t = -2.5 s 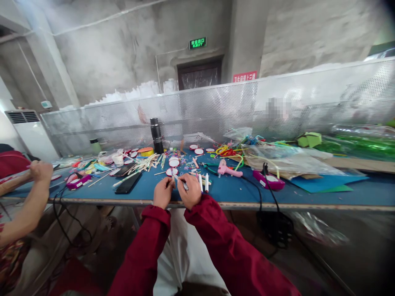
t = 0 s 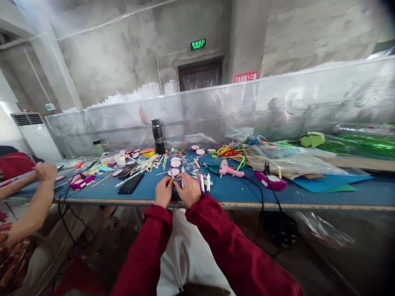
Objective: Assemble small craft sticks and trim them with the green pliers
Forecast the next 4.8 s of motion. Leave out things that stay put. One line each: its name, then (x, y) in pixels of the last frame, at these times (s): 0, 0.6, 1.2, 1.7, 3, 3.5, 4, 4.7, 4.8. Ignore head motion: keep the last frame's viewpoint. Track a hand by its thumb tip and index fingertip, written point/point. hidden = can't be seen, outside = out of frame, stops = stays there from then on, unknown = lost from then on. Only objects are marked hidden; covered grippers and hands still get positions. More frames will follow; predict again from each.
left hand: (173, 179)/(175, 183) (173, 178)/(174, 182) (171, 170)/(172, 173) stops
right hand: (176, 180)/(177, 177) (176, 183)/(177, 178) (179, 183)/(178, 178) (178, 183)/(177, 178) (178, 183)/(177, 178) (178, 183)/(177, 178) (178, 183)/(177, 179) (182, 185)/(175, 178) (186, 186)/(182, 175)

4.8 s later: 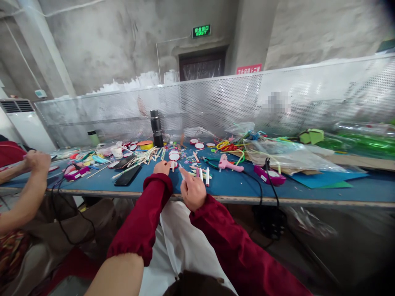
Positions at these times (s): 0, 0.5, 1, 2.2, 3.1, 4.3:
white marker pen: (182, 171) (216, 168) (208, 174) hidden hidden hidden
left hand: (169, 162)/(169, 167) (190, 170)/(188, 177) (196, 175)/(194, 180) (178, 168)/(175, 170) (176, 166)/(178, 170) (177, 168)/(177, 173)
right hand: (185, 179)/(181, 168) (219, 176)/(218, 173) (213, 178)/(213, 178) (220, 175)/(221, 176) (225, 179)/(223, 178) (222, 182)/(221, 184)

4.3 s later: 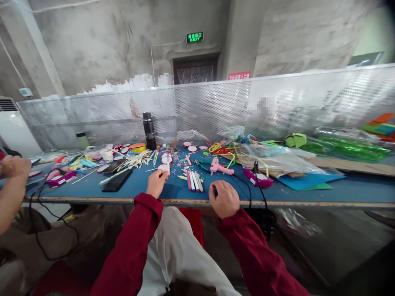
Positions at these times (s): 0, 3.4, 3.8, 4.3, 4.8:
right hand: (213, 186)/(211, 188) (239, 191)/(241, 182) (218, 172)/(215, 169) (214, 179)/(212, 179) (213, 178)/(213, 181)

